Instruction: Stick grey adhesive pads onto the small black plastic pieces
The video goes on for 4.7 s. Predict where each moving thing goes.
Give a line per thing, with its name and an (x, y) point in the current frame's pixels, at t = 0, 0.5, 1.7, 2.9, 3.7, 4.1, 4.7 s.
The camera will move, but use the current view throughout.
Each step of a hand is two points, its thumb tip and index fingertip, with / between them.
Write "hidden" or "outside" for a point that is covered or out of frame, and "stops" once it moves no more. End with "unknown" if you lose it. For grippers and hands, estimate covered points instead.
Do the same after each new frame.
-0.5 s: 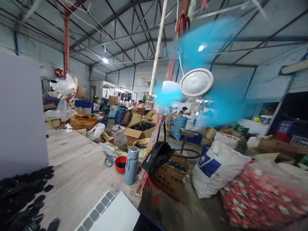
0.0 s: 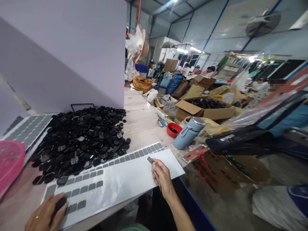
long white backing sheet with grey pads: (123, 182) (123, 182) (123, 182) (123, 182) (123, 182) (123, 182) (122, 173)
small metal blade tool: (154, 164) (142, 152) (112, 185) (115, 187) (122, 171) (115, 175) (114, 179)
small black plastic piece: hidden (51, 207) (104, 193) (109, 193) (96, 174) (105, 173) hidden
grey adhesive pad: (150, 160) (139, 150) (107, 188) (109, 192) hidden hidden hidden
right hand: (153, 162)/(151, 159) (142, 153)/(141, 151) (115, 187)/(110, 185) (118, 189)/(111, 192) (126, 170)/(125, 172) (120, 173)/(119, 175) (116, 176)/(117, 181)

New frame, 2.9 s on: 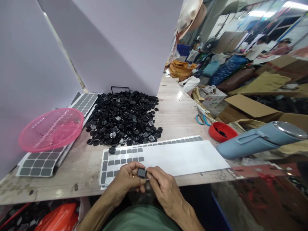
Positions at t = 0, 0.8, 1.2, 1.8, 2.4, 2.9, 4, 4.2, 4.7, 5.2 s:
long white backing sheet with grey pads: (165, 160) (165, 160) (165, 160) (165, 164) (169, 167) (172, 171) (169, 170) (169, 169) (166, 163) (166, 163)
small metal blade tool: (147, 171) (153, 158) (145, 159) (145, 163) (143, 161) (142, 166) (141, 160) (145, 177) (157, 152) hidden
small black plastic piece: (141, 173) (131, 153) (136, 154) hidden hidden hidden hidden hidden hidden hidden
small black plastic piece: (112, 150) (112, 150) (112, 150) (112, 150) (112, 150) (112, 150) (112, 150) (112, 150) (107, 150) (127, 175)
grey adhesive pad: (141, 158) (141, 158) (141, 158) (138, 163) (138, 161) (136, 166) (135, 166) (133, 189) (150, 157) (135, 201)
left hand: (148, 180)/(145, 169) (136, 153)/(136, 154) (140, 153)/(141, 155) (128, 147)/(125, 149) (138, 154)/(140, 155) (137, 154)/(139, 155) (140, 155)/(141, 155) (136, 154)/(138, 155) (113, 150)/(111, 150) (130, 158)/(131, 167)
right hand: (150, 174)/(143, 173) (157, 159)/(155, 160) (150, 159)/(148, 160) (147, 161)/(148, 166) (146, 159)/(145, 162) (145, 164)/(145, 168) (143, 161)/(143, 163) (147, 174)/(147, 179) (158, 153)/(155, 154) (147, 183)/(139, 168)

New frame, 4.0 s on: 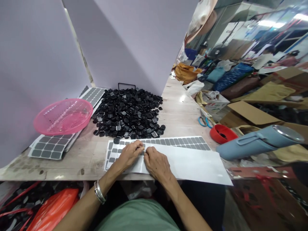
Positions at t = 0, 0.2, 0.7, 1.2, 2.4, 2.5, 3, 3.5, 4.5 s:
long white backing sheet with grey pads: (171, 163) (171, 163) (169, 157) stops
small metal blade tool: (144, 153) (148, 166) (160, 147) hidden (155, 163) (154, 164) (152, 164) (151, 164) (145, 143)
small black plastic piece: (116, 141) (116, 141) (115, 139) (136, 157) (148, 166) (148, 166) (147, 165) (148, 165) hidden
grey adhesive pad: (142, 153) (144, 167) (156, 147) (146, 175) (151, 164) (149, 164) (147, 165) (148, 164) hidden
left hand: (144, 148)/(145, 148) (141, 146)/(142, 148) (118, 141)/(117, 141) (137, 147)/(136, 157) (151, 173)/(148, 160) (152, 174)/(149, 161) (151, 172)/(149, 160) (150, 162)/(148, 161) (142, 160)/(148, 154)
right hand: (147, 154)/(146, 156) (151, 164)/(150, 169) (161, 147)/(158, 148) (151, 171)/(144, 158) (159, 166)/(154, 162) (157, 167)/(153, 163) (156, 167)/(151, 164) (154, 167)/(148, 166) (148, 142)/(147, 144)

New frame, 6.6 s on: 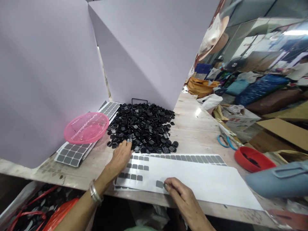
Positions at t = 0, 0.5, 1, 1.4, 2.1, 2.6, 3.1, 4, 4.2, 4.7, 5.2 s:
small metal blade tool: (165, 185) (166, 183) hidden hidden (163, 187) (162, 188) (161, 188) (156, 183) (155, 182) stops
small black plastic piece: hidden (119, 146) (154, 181) (156, 186) (156, 189) (156, 190) (155, 191) (153, 185) (151, 184) stops
grey adhesive pad: (160, 184) (161, 183) (153, 198) (162, 200) (157, 187) (157, 188) (156, 189) (153, 184) (151, 183) (150, 181) (150, 181)
left hand: (131, 152)/(132, 151) (123, 148)/(124, 146) (155, 176)/(156, 173) (165, 197)/(161, 182) (165, 200)/(158, 184) (164, 202)/(159, 184) (157, 184)/(158, 183) (157, 182)/(153, 179) (154, 174)/(153, 178) (145, 164)/(153, 176) (153, 190)/(153, 177)
right hand: (167, 183)/(165, 188) (169, 183)/(166, 184) (162, 197)/(154, 178) (170, 200)/(161, 186) (168, 191)/(161, 187) (168, 192)/(160, 189) (166, 192)/(158, 189) (161, 185)/(156, 186) (161, 183)/(155, 184) stops

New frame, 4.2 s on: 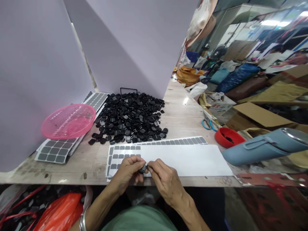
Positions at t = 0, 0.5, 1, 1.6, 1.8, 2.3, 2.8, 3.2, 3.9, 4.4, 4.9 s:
small metal blade tool: (147, 167) (148, 166) (147, 165) (146, 167) (146, 168) (148, 169) (169, 162) (160, 164) (150, 162) stops
small black plastic piece: (143, 169) (142, 168) (142, 168) (143, 170) (143, 171) (143, 170) (139, 163) (140, 162) (142, 164) (144, 166) (145, 165)
grey adhesive pad: (143, 168) (142, 167) (142, 166) (143, 168) (143, 169) (143, 168) (139, 161) (140, 161) (142, 163) (144, 165) (145, 165)
left hand: (145, 160)/(145, 163) (136, 152)/(145, 161) (145, 174)/(145, 162) (144, 167)/(144, 164) (145, 168)/(144, 165) (146, 169)/(144, 164) (143, 159)/(139, 157) (131, 148)/(143, 155) (147, 169)/(145, 158) (151, 171)/(147, 161) (150, 170)/(147, 161)
right hand: (152, 167)/(147, 168) (152, 167)/(147, 167) (152, 166)/(146, 167) (152, 168)/(146, 170) (151, 169)/(146, 171) (154, 171)/(149, 174) (174, 162)/(169, 163) (165, 163)/(160, 164) (154, 163)/(150, 164) (153, 165)/(149, 167) (157, 163)/(152, 167)

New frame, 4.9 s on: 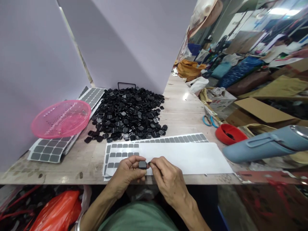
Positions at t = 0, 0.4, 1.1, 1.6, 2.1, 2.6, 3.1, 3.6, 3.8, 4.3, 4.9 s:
small metal blade tool: (149, 164) (148, 164) (148, 165) (155, 165) (162, 165) (155, 168) (152, 169) (152, 169) stops
small black plastic piece: (142, 165) (142, 165) (143, 166) (144, 167) (145, 166) (147, 169) stops
grey adhesive pad: (142, 164) (142, 165) (143, 165) (145, 167) (155, 164) (149, 167) (147, 169) stops
left hand: (149, 170)/(145, 160) (149, 171)/(145, 160) (149, 171)/(146, 161) (148, 173)/(148, 163) (150, 171)/(148, 162) (152, 175)/(149, 163) stops
right hand: (155, 163)/(150, 166) (154, 164)/(149, 168) (153, 164)/(149, 169) (152, 165)/(151, 170) (161, 168)/(161, 172) (159, 169)/(151, 166) (156, 171)/(149, 170) (156, 171)/(149, 169) (156, 171)/(148, 169) (158, 167)/(150, 166) (156, 169)/(150, 169)

